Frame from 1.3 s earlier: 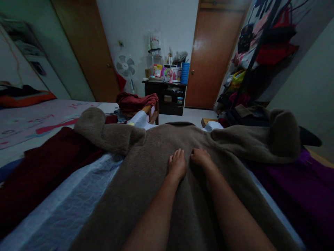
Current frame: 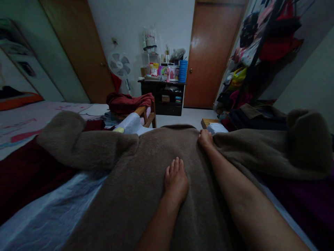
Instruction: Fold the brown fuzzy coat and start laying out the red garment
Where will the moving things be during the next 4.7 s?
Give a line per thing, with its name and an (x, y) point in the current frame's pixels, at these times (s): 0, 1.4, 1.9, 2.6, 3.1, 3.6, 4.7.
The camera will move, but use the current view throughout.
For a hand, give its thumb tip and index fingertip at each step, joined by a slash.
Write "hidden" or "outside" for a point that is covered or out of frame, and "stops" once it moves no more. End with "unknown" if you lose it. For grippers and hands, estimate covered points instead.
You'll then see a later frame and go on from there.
brown fuzzy coat: (177, 176) (177, 177) (176, 184) (177, 182) stops
right hand: (200, 134)/(200, 134) (197, 144)/(201, 143) (233, 158)/(230, 156) (237, 165)/(240, 166) (241, 167)/(240, 161) (250, 158)/(246, 157) (238, 157)/(240, 158)

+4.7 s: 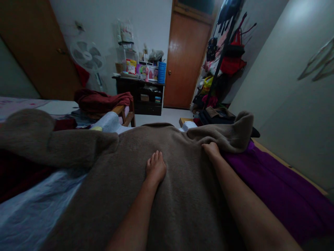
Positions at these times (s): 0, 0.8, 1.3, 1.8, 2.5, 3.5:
left hand: (162, 162)/(161, 153) (162, 162)/(161, 153) (162, 162)/(161, 153) (162, 163)/(161, 153) (155, 161)/(155, 155) (145, 150)/(143, 143)
right hand: (202, 145)/(204, 146) (197, 147)/(199, 145) (175, 149)/(180, 144) (172, 143)/(177, 138) (162, 150)/(161, 145) (155, 153)/(153, 147)

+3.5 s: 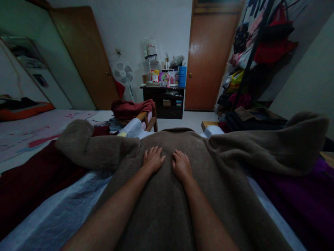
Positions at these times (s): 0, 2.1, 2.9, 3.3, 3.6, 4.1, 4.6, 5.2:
left hand: (164, 156)/(162, 149) (151, 138)/(149, 137) (163, 142)/(162, 138) (164, 141)/(161, 136) (163, 144)/(161, 138) (149, 161)/(148, 152) (145, 163)/(146, 158) (140, 177)/(137, 167)

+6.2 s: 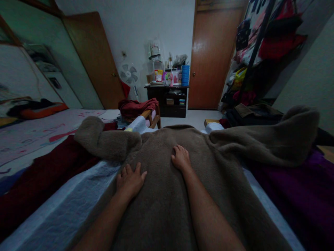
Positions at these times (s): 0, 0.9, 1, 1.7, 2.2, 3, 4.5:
left hand: (145, 172)/(138, 163) (145, 172)/(137, 163) (142, 174)/(136, 165) (142, 174)/(131, 166) (141, 176)/(132, 167) (137, 189)/(132, 178) (125, 201)/(121, 190)
right hand: (173, 156)/(174, 148) (173, 155)/(174, 148) (173, 155)/(173, 148) (173, 156)/(173, 148) (173, 156)/(173, 148) (169, 160)/(168, 153) (171, 207)/(171, 191)

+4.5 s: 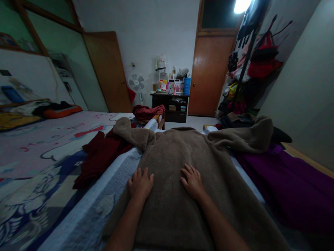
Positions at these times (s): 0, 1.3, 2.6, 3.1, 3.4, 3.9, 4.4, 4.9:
left hand: (151, 175)/(146, 168) (152, 185)/(154, 175) (173, 188)/(174, 179) (173, 191)/(178, 187) (182, 192)/(181, 182) (184, 193)/(182, 182) (183, 196)/(189, 187) (189, 193)/(188, 190)
right hand: (182, 178)/(181, 170) (182, 178)/(181, 170) (191, 177)/(186, 168) (190, 174)/(188, 169) (189, 173)/(188, 167) (188, 178)/(188, 169) (196, 187)/(191, 184) (195, 189)/(194, 190)

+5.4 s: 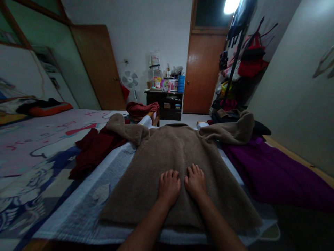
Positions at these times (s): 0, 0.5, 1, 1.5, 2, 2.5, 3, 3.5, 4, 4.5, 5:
left hand: (178, 180)/(178, 176) (178, 180)/(180, 172) (179, 181)/(180, 172) (179, 180)/(180, 171) (179, 180)/(179, 171) (179, 180)/(179, 171) (179, 181)/(179, 171) (179, 180)/(179, 172) (179, 181)/(180, 172) (182, 181)/(185, 173) (218, 193)/(215, 177)
right hand: (187, 177)/(188, 169) (195, 178)/(194, 175) (185, 176)/(182, 169) (188, 175)/(191, 167) (196, 180)/(200, 170) (210, 168)/(209, 158) (210, 164)/(212, 155) (215, 174)/(217, 162) (218, 184)/(217, 173) (219, 171)/(224, 164) (222, 168)/(225, 167)

